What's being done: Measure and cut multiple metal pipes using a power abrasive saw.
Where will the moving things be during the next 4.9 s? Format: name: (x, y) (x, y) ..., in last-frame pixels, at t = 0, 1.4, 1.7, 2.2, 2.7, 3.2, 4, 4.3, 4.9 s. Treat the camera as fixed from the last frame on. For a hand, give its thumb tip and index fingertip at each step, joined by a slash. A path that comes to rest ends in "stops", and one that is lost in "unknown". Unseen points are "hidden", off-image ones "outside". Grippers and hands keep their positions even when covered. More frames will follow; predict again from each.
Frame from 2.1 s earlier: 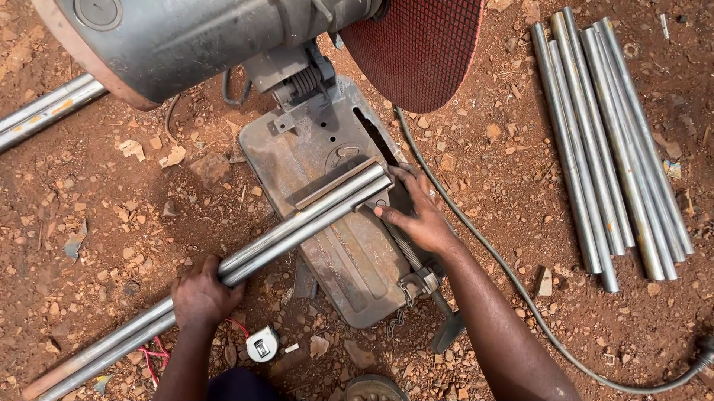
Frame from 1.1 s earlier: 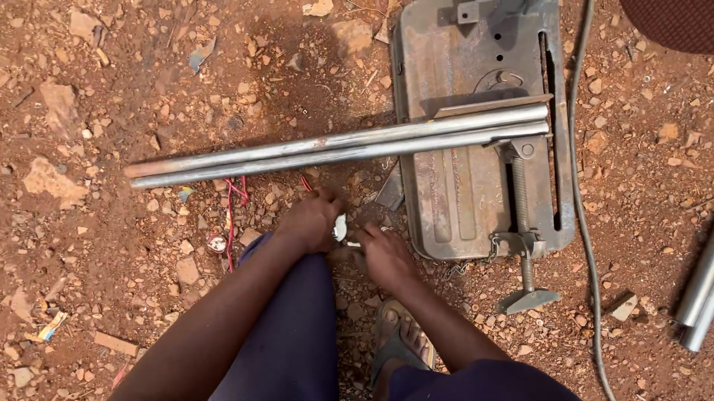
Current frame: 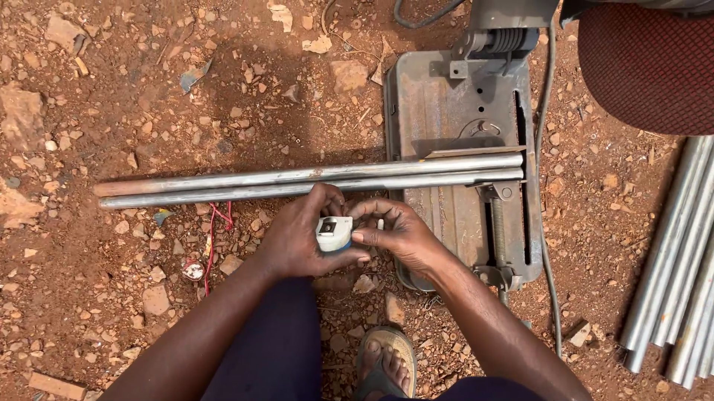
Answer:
white and blue tape measure: (335, 234) (158, 194) (177, 191) (199, 189) (207, 190) (206, 194) (197, 192) (197, 185) (202, 237)
white chalk piece: (380, 224) hidden (419, 238) (245, 190) (210, 200) (221, 194) (290, 167) (375, 255) (358, 286)
left hand: (363, 254)/(340, 198) (179, 190)/(179, 191) (184, 191)/(181, 190) (203, 189)/(203, 184) (207, 192)/(208, 190) (209, 193)/(209, 194) (212, 191)/(211, 188) (223, 188)/(203, 142) (257, 216)/(236, 203)
right hand: (358, 233)/(355, 216) (536, 166)/(552, 163) (414, 248)/(422, 244) (283, 201)/(276, 191) (238, 202)/(236, 197) (246, 193)/(251, 189) (327, 173)/(336, 165) (400, 264)/(405, 254) (354, 309)/(360, 289)

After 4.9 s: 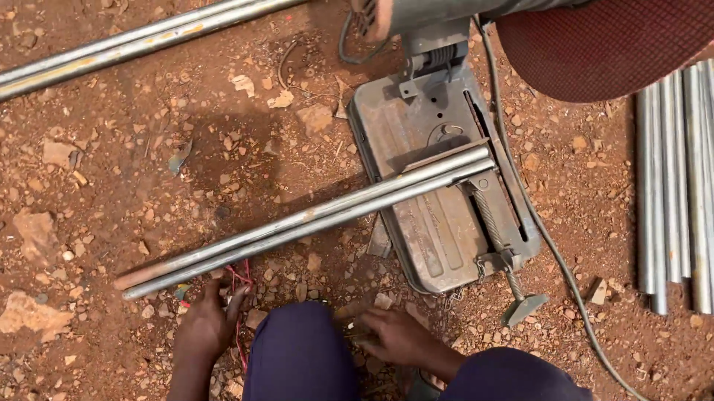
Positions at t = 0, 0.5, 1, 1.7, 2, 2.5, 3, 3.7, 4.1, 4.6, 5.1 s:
pair of metal pipes: (310, 221) (284, 229) (346, 197) (353, 196) (352, 199) (352, 200) (359, 200) stops
white and blue tape measure: (179, 322) (181, 355) stops
white chalk piece: (350, 325) (323, 339) stops
left hand: (244, 286)/(222, 278) (249, 264)/(226, 226) (310, 220)/(298, 205) (314, 223)/(311, 202) (318, 227)/(315, 204) (316, 230)/(316, 203) (320, 228)/(318, 204) (321, 232)/(313, 205) (325, 234)/(317, 207) stops
right hand: (360, 345)/(362, 323) (378, 325)/(378, 325) (403, 330)/(399, 327) (515, 149)/(531, 123) (518, 147)/(533, 119) (524, 143)/(535, 125) (529, 141)/(541, 126) (538, 142)/(551, 126) (534, 140)/(553, 124) (530, 138)/(537, 131) (528, 141)/(546, 127)

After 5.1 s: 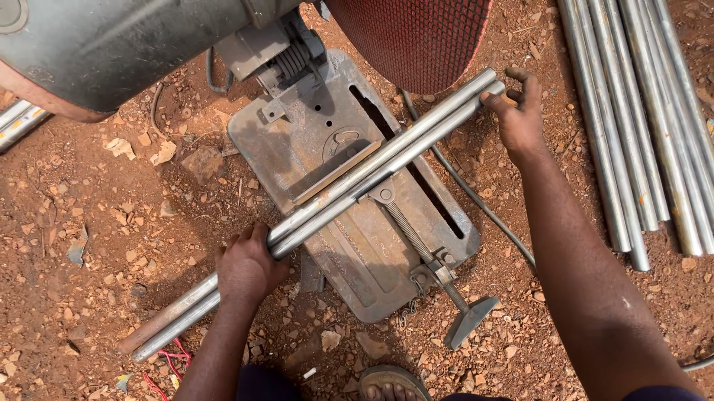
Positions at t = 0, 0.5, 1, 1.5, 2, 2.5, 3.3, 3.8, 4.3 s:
pair of metal pipes: (315, 214) (312, 217) (318, 203) (325, 193) (325, 192) (335, 193) (438, 116) (457, 106) (468, 93)
left hand: (278, 259)/(266, 237) (280, 262)/(258, 226) (279, 268)/(236, 219) (167, 331)/(133, 299) (163, 326)/(149, 313) (176, 317)/(157, 307) (275, 244)/(255, 214) (300, 228)/(266, 211) (307, 230)/(293, 208)
right hand: (484, 97)/(506, 73) (511, 107)/(570, 77) (527, 148)/(533, 142) (500, 173)/(499, 174) (481, 172)/(480, 177) (489, 138)/(488, 113) (512, 93)/(496, 68) (542, 74)/(546, 65) (544, 57)/(540, 47)

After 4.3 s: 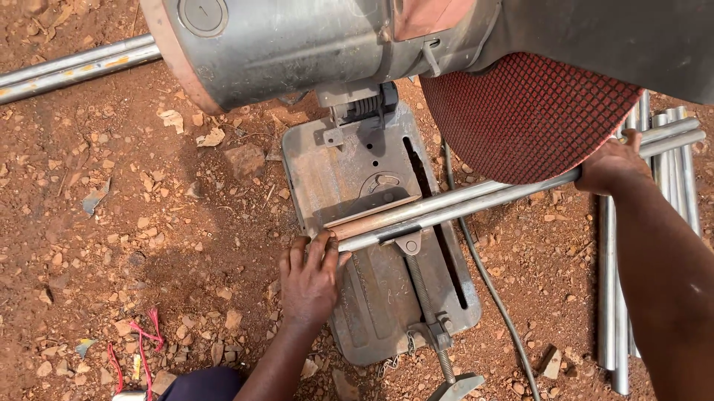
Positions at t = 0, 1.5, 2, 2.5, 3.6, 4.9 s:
pair of metal pipes: (513, 189) (520, 177) (511, 173) (431, 192) (409, 207) (404, 205)
abrasive chop saw head: (441, 47) (441, 47) (441, 47) (480, 108) (453, 170) (421, 217)
left hand: (337, 263)/(331, 240) (360, 252)/(355, 236) (359, 235)/(354, 225) (356, 232)/(356, 226) (360, 232)/(359, 224) (360, 233)/(360, 231)
right hand: (581, 178)/(578, 167) (561, 167)/(557, 153) unknown

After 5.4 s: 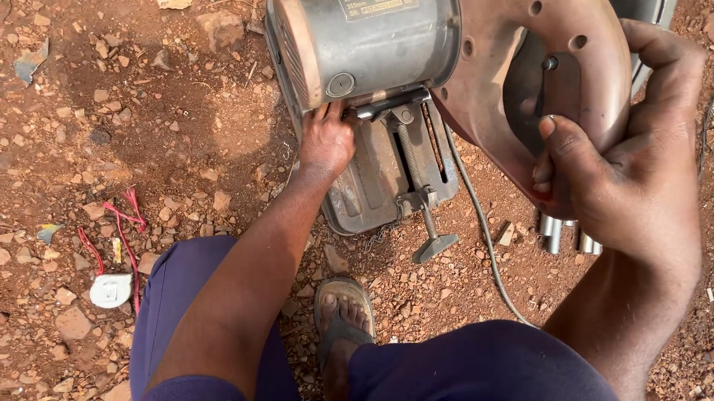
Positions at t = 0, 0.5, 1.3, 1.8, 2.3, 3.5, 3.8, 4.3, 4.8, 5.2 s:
pair of metal pipes: (393, 104) (393, 104) (394, 103) (391, 102) (381, 108) (367, 112) stops
left hand: (345, 128)/(347, 124) (350, 133)/(346, 128) (345, 132)/(345, 127) (344, 131)/(341, 135) (345, 131)/(345, 126) (343, 140)/(341, 139) (343, 136)/(342, 134) (343, 140)/(338, 140) (342, 139)/(343, 132) (346, 130)/(351, 118)
right hand: (551, 120)/(620, 50) (547, 118)/(620, 49) (540, 125)/(611, 49) (537, 128)/(611, 41) (536, 130)/(602, 53) (539, 132)/(608, 60) (539, 135)/(608, 63) (535, 140)/(606, 70) (532, 142)/(602, 75) (534, 147)/(605, 80)

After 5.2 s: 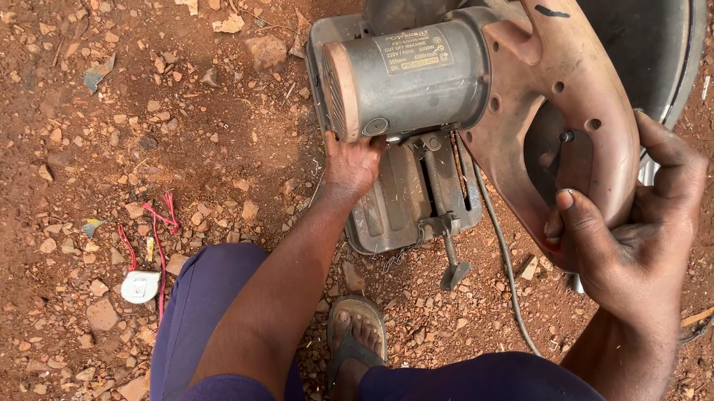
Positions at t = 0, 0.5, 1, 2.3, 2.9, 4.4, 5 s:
pair of metal pipes: (394, 139) (394, 139) hidden hidden (683, 59) (666, 79) (534, 152)
abrasive chop saw head: (504, 100) (504, 101) (503, 105) (508, 92) (513, 80) (513, 84) outside
left hand: (374, 152)/(379, 141) (380, 149)/(376, 142) (375, 152)/(376, 145) (377, 151)/(379, 143) (372, 150)/(370, 146) (371, 144)/(364, 147) (383, 140)/(374, 129)
right hand: (563, 191)/(639, 132) (558, 195)/(635, 139) (553, 197)/(630, 143) (554, 200)/(629, 140) (560, 204)/(631, 143) (562, 201)/(630, 142) outside

